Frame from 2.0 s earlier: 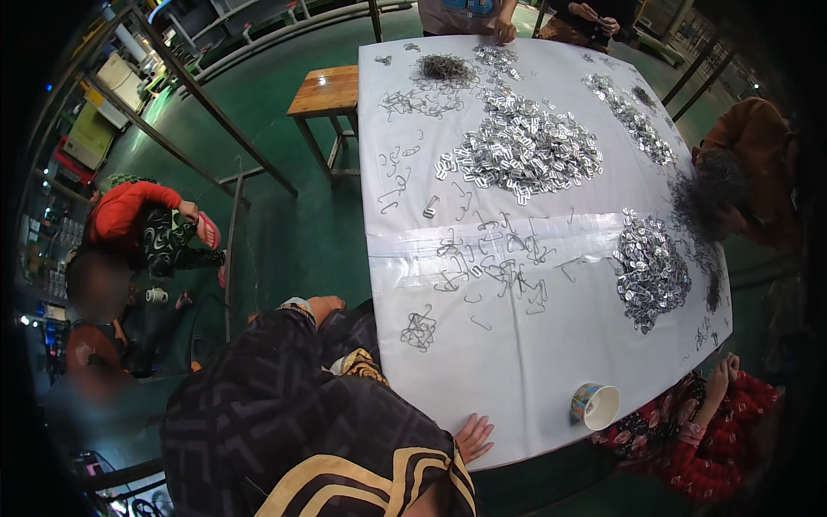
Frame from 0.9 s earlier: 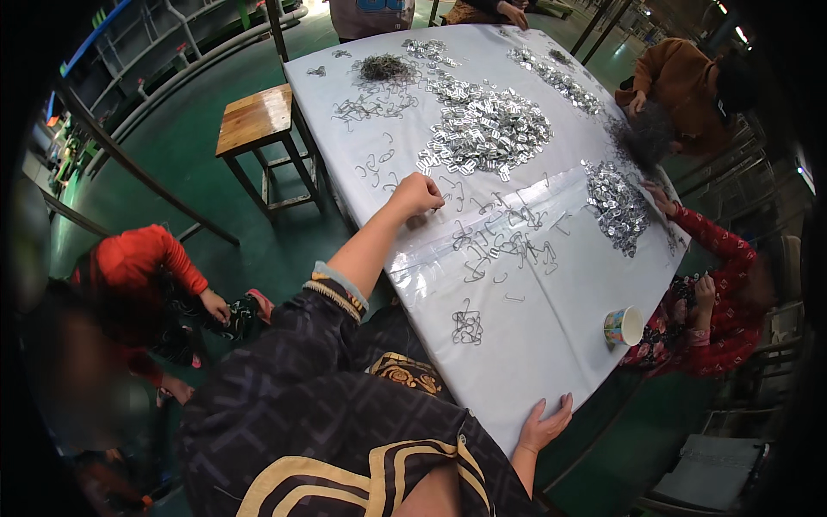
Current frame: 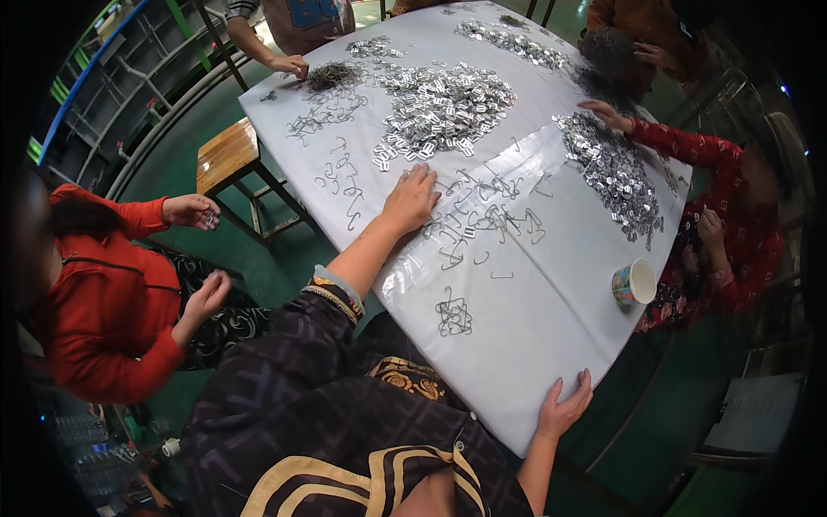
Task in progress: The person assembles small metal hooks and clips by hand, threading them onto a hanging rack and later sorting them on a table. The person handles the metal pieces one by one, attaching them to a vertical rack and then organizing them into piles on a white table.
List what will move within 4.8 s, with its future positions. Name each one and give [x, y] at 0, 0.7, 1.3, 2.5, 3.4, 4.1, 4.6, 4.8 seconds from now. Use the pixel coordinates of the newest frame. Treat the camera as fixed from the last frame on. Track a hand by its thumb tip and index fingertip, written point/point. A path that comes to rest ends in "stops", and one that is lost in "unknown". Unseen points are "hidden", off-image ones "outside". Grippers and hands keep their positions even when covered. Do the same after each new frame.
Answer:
bunch of loose wire hooks: [485, 217] [506, 217] [495, 269] [487, 277] [454, 315] [431, 313] stops
small stack of joined clips and hooks: hidden hidden hidden hidden [422, 219] [431, 222] [443, 273] [440, 277]
left hand: [437, 200]/[432, 176] [532, 185]/[528, 154] [536, 307]/[547, 286] [475, 266]/[481, 251] [389, 207]/[392, 205] [399, 204]/[399, 206] [433, 275]/[433, 272] [433, 284]/[432, 282]
right hand: [561, 382]/[585, 372] [554, 382]/[584, 372] [558, 382]/[585, 373] [498, 273]/[514, 252] [492, 312]/[492, 304] [428, 225]/[434, 219] [443, 278]/[444, 271] [444, 285]/[447, 277]

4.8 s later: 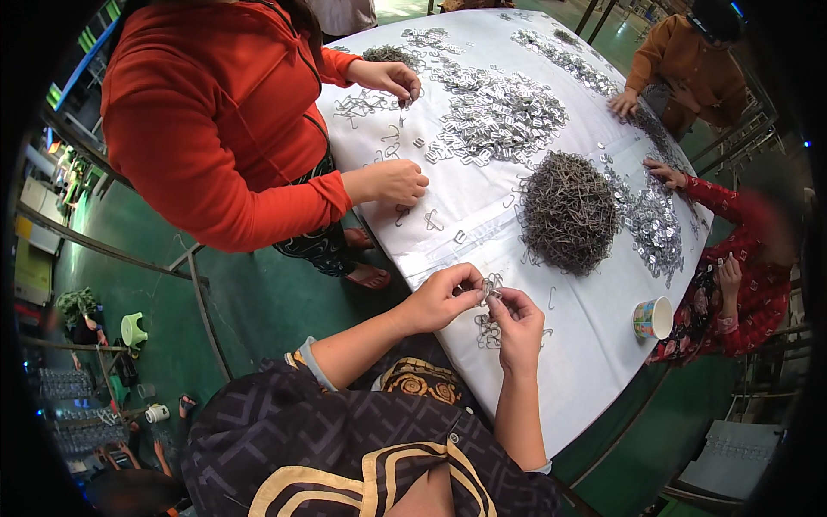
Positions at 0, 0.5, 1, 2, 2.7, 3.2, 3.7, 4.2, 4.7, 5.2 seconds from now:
handful of flat silver clips: hidden hidden hidden hidden hidden hidden hidden [494, 140] [471, 237] [482, 272]
small stack of joined clips and hooks: [487, 290] [487, 295] [469, 290] [486, 284] [509, 270] [471, 264] [445, 259] [432, 259] [430, 259] [442, 279]
left hand: [481, 296]/[479, 293] [472, 289]/[469, 284] [462, 279]/[462, 277] [470, 295]/[472, 283] [453, 231]/[453, 228] [464, 258]/[469, 254] [436, 253]/[442, 249] [426, 254]/[430, 249] [421, 257]/[426, 253] [434, 277]/[440, 273]
right hand: [490, 298]/[492, 289] [483, 301]/[487, 288] [470, 299]/[483, 279] [496, 287]/[492, 283] [506, 274]/[510, 260] [495, 259]/[513, 231] [551, 217]/[556, 208] [467, 161]/[480, 133] [460, 260]/[466, 234] [509, 237]/[515, 232]

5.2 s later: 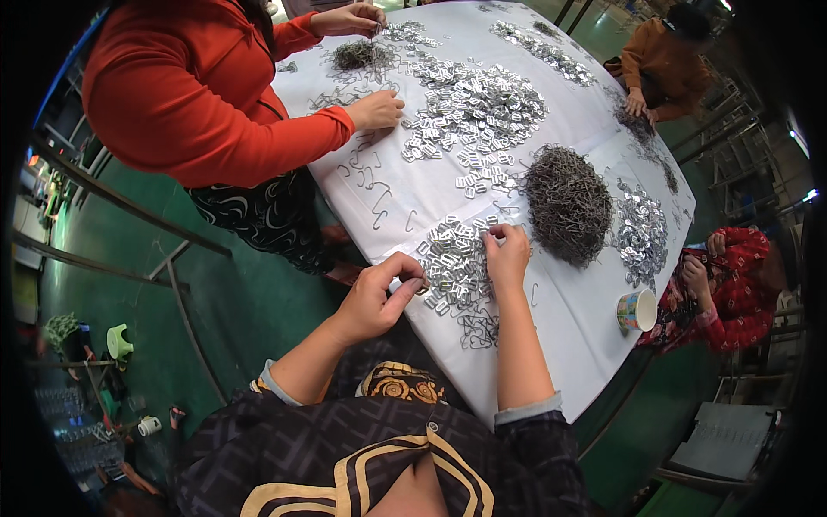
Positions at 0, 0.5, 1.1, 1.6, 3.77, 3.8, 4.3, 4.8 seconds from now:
small stack of joined clips and hooks: [421, 284] [482, 293] [510, 297] [491, 291] [562, 327] [567, 323] [537, 319] [426, 302]
left hand: [413, 283]/[419, 279] [462, 304]/[465, 296] [415, 219]/[415, 219] [465, 266]/[465, 264] [505, 221]/[506, 218] [504, 214]/[504, 211] [504, 206]/[498, 203] [410, 297]/[413, 292]
right hand: [488, 235]/[494, 229] [492, 294]/[493, 284] [511, 301]/[513, 295] [488, 300]/[491, 291] [564, 332]/[567, 328] [569, 331]/[571, 327] [534, 328]/[541, 316] [429, 311]/[433, 302]

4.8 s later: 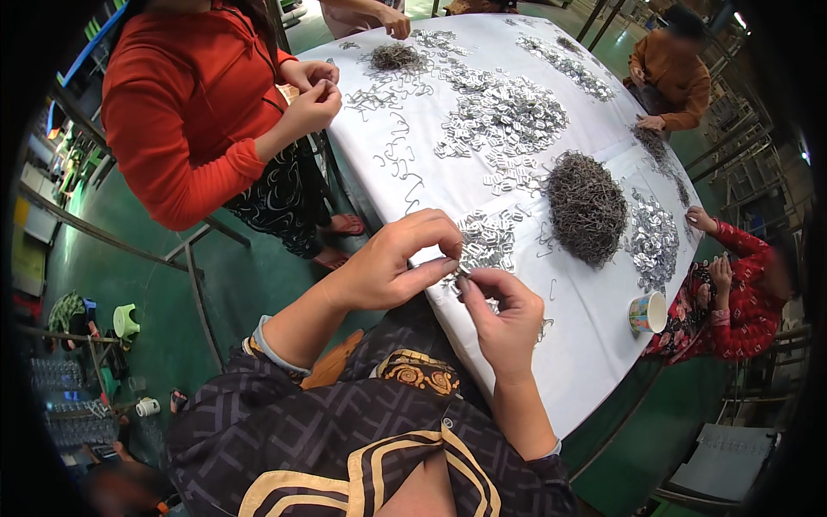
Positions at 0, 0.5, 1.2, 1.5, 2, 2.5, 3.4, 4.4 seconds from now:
handful of flat silver clips: [485, 243] [485, 243] [485, 243] [485, 243] [488, 252] [478, 232] stops
small stack of joined clips and hooks: [460, 273] [392, 275] [431, 291] [425, 299] [419, 310] [411, 314] [409, 314] [422, 305]
left hand: [447, 265]/[451, 260] [385, 269]/[387, 265] [416, 299]/[419, 291] [412, 306]/[416, 297] [469, 270]/[487, 261] [481, 268]/[492, 257] [474, 244]/[471, 243] [438, 269]/[438, 266]
right hand: [461, 284]/[466, 276] [516, 269]/[520, 264] [437, 293]/[437, 288] [432, 302]/[433, 297] [422, 317]/[424, 312] [416, 321]/[417, 313] [413, 322]/[415, 315] [422, 311]/[423, 305]

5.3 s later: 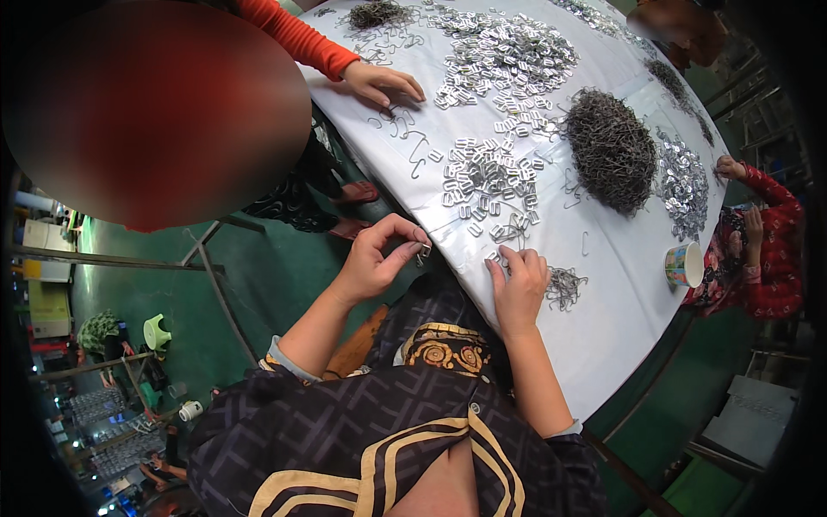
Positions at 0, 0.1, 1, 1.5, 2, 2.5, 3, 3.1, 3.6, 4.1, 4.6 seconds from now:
small stack of joined clips and hooks: [424, 251] [423, 250] [447, 268] [453, 274] [451, 274] [449, 278] [457, 276] [456, 273] [448, 264] [437, 258] [452, 259]
left hand: [415, 247]/[418, 241] [417, 246]/[420, 241] [432, 274]/[438, 264] [485, 229]/[491, 219] [494, 222]/[493, 218] [496, 223]/[496, 220] [477, 227]/[478, 225] [460, 251]/[462, 248] [441, 260]/[444, 254] [431, 255]/[434, 247] [436, 265]/[441, 255]
right hand: [495, 264]/[503, 250] [492, 263]/[500, 249] [458, 271]/[458, 260] [457, 284]/[457, 272] [458, 286]/[458, 275] [455, 285]/[456, 273] [458, 280]/[472, 262] [458, 278]/[473, 261] [460, 267]/[469, 252] [467, 234]/[473, 229] [459, 261]/[462, 259]

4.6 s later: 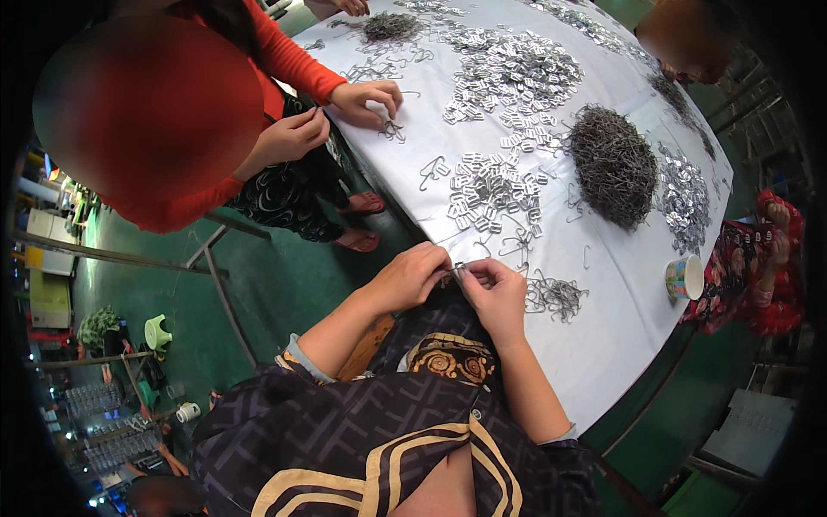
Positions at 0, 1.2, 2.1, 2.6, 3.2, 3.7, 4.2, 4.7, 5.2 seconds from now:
small stack of joined clips and hooks: [456, 270] [455, 290] [462, 280] [462, 278] [445, 264] [439, 253] [467, 262] [463, 279] [456, 293]
left hand: [440, 276]/[445, 266] [485, 241]/[483, 239] [464, 263]/[465, 259] [456, 273]/[461, 266] [442, 259]/[444, 255] [437, 249]/[439, 242] [452, 264]/[456, 255] [442, 260]/[449, 255] [506, 235]/[505, 233]
right hand: [463, 272]/[465, 270] [457, 295]/[461, 291] [468, 288]/[472, 282] [464, 285]/[469, 280] [499, 235]/[506, 228] [496, 232]/[500, 228] [478, 266]/[478, 246] [465, 283]/[470, 267] [460, 299]/[466, 287]

